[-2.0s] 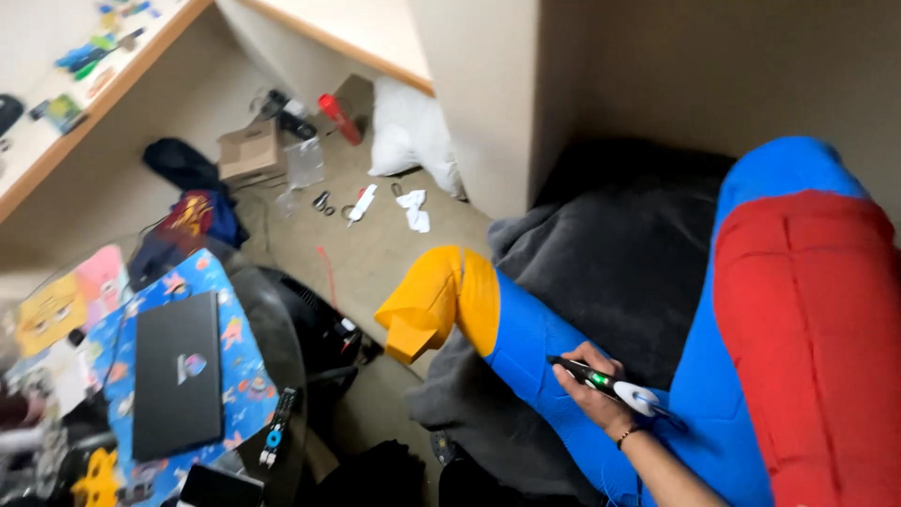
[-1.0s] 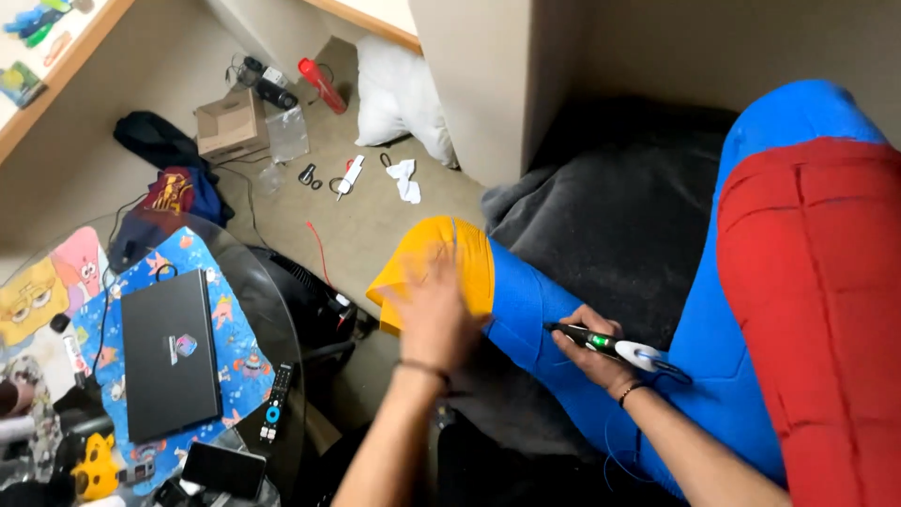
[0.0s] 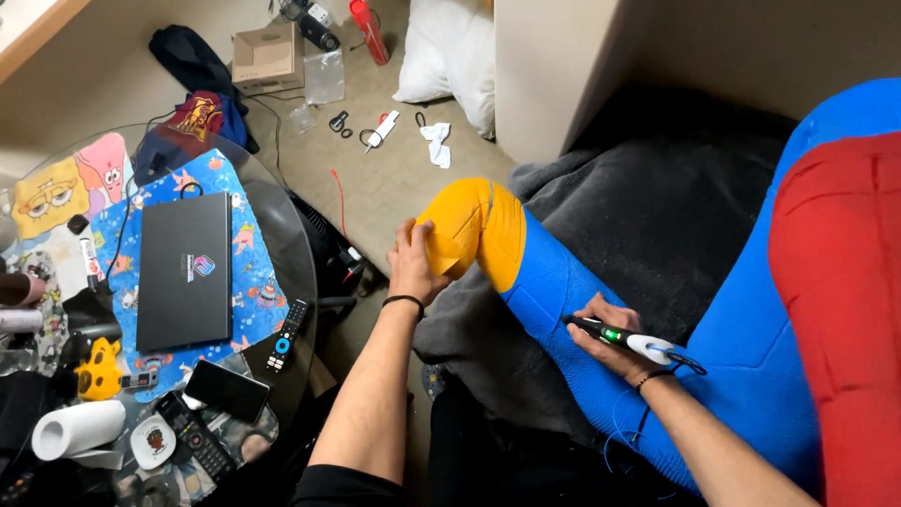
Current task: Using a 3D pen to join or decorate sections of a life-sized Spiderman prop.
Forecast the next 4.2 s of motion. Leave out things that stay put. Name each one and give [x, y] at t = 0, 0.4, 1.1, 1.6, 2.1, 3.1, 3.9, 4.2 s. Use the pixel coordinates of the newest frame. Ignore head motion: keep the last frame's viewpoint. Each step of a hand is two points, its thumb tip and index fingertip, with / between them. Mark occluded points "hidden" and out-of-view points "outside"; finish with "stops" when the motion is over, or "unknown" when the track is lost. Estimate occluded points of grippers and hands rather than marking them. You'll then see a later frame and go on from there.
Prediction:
life-sized blue, red and yellow Spiderman prop: [721, 401] [704, 417] [694, 420] [720, 405] [725, 409] [714, 410] [711, 403] [714, 402]

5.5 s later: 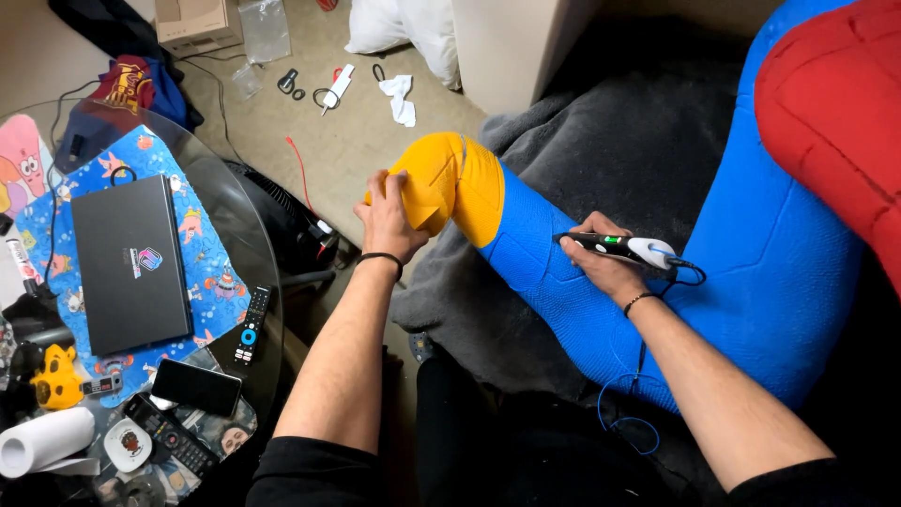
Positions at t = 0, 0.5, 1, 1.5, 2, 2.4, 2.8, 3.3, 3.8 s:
black and white 3D pen: [618, 246] [619, 247] [618, 254] [618, 265] [617, 268] [621, 263] [619, 267] [612, 278] [617, 266]
right hand: [562, 241]/[575, 242] [563, 239]/[576, 240] [562, 248]/[574, 246] [561, 261]/[575, 256] [561, 266]/[574, 260] [568, 251]/[581, 248] [566, 260]/[581, 257] [560, 275]/[571, 269] [562, 265]/[577, 260]

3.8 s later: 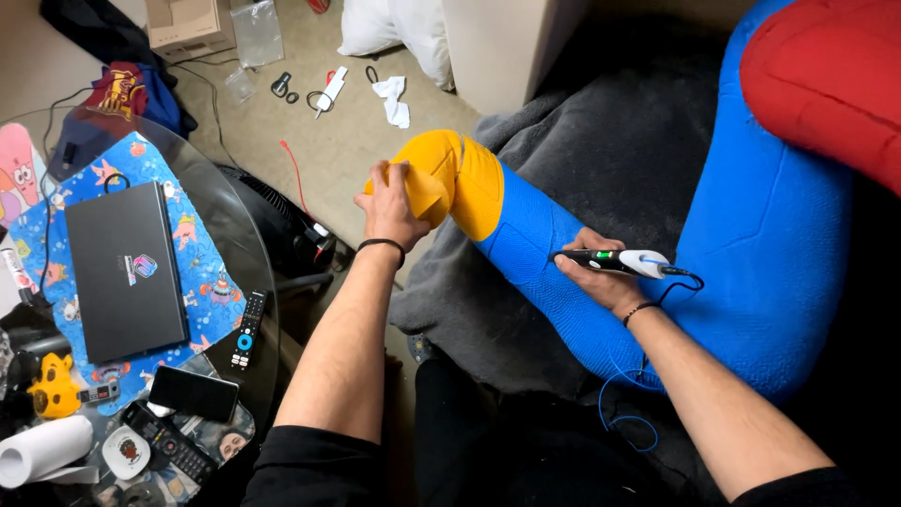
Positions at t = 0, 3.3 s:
black and white 3D pen: [611, 261] [869, 217]
life-sized blue, red and yellow Spiderman prop: [718, 324] [619, 416]
left hand: [430, 220]/[405, 163] [354, 324]/[241, 312]
right hand: [556, 260]/[571, 256] [854, 216]/[854, 205]

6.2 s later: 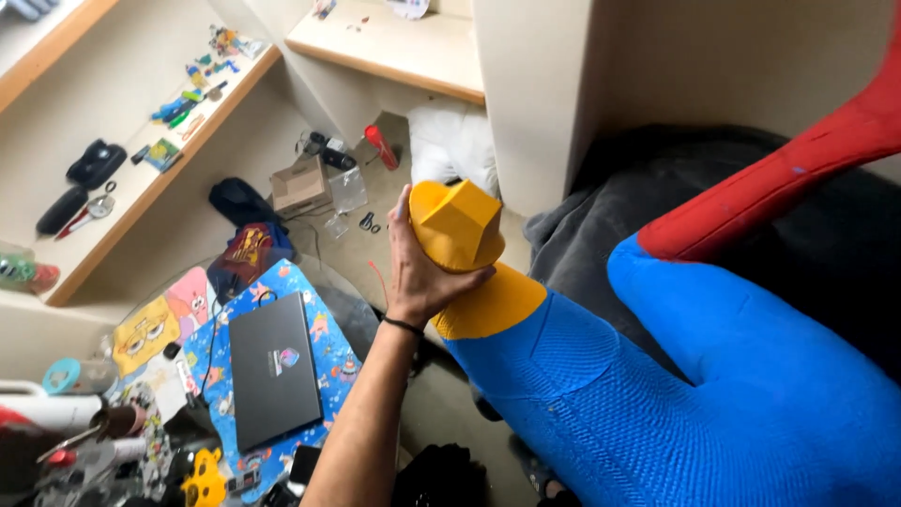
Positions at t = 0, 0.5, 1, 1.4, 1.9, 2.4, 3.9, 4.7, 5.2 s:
black and white 3D pen: hidden hidden hidden [720, 318] [673, 322] [681, 340] [679, 333] [684, 342] [684, 345]
life-sized blue, red and yellow Spiderman prop: [725, 430] [719, 430] [719, 429] [754, 457] [756, 466] [725, 472] [732, 473] stops
left hand: [490, 267]/[406, 187] [482, 274]/[426, 202] [481, 274]/[424, 202] [470, 282]/[412, 214] [462, 286]/[401, 218] [465, 287]/[406, 217] stops

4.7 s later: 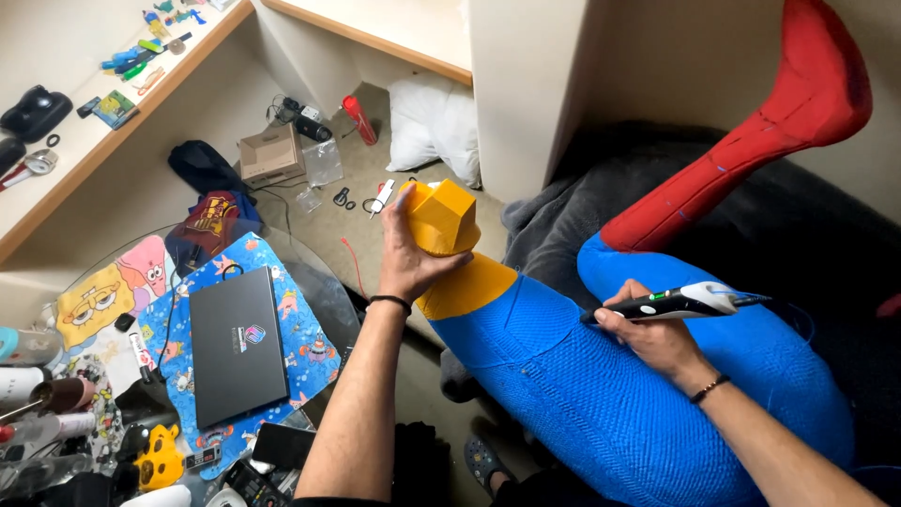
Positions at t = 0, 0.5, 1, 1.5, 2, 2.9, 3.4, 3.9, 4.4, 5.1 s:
black and white 3D pen: [662, 304] [662, 306] [659, 311] [654, 311] [644, 320] [651, 320] [652, 320] [660, 310] [660, 301] [660, 320]
life-sized blue, red and yellow Spiderman prop: [701, 411] [698, 416] [691, 417] [683, 419] [674, 422] [688, 425] stops
left hand: [468, 256]/[411, 187] [470, 253]/[414, 186] [471, 252]/[415, 181] [471, 252]/[416, 181] [474, 250]/[414, 176] [479, 299]/[411, 282] [518, 330]/[422, 306] stops
right hand: [599, 313]/[609, 316] [599, 314]/[610, 319] [594, 318]/[607, 323] [588, 322]/[603, 327] [577, 331]/[597, 332] [582, 332]/[602, 331] [582, 332]/[598, 334] [592, 323]/[608, 328] [595, 312]/[616, 319] [586, 329]/[601, 334]

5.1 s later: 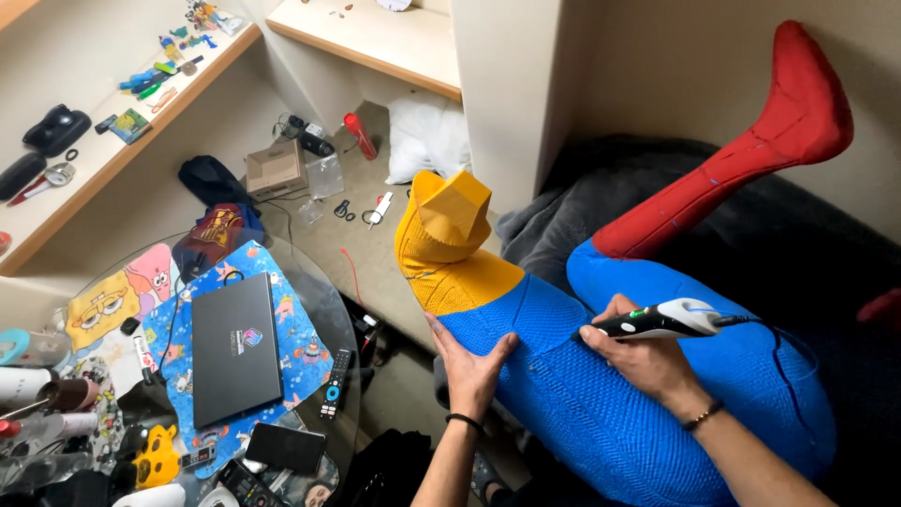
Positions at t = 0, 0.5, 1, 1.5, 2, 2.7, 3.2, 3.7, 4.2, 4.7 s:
black and white 3D pen: [653, 323] [665, 318] [664, 315] [660, 324] [656, 330] [642, 315] [644, 310] [634, 316] [622, 327] [625, 333]
left hand: [514, 336]/[423, 314] [514, 337]/[422, 313] [513, 338]/[421, 315] [516, 343]/[508, 318] [546, 409]/[526, 323] [538, 394]/[534, 367] [518, 388]/[513, 386] [501, 392]/[499, 380] [548, 435]/[535, 363] [551, 434]/[539, 361]
right hand: [583, 331]/[598, 336] [601, 318]/[610, 325] [603, 311]/[613, 323] [596, 320]/[608, 329] [590, 329]/[603, 335] [578, 327]/[594, 331] [582, 321]/[600, 326] [572, 332]/[591, 332] [561, 339]/[580, 337] [562, 340]/[579, 337]

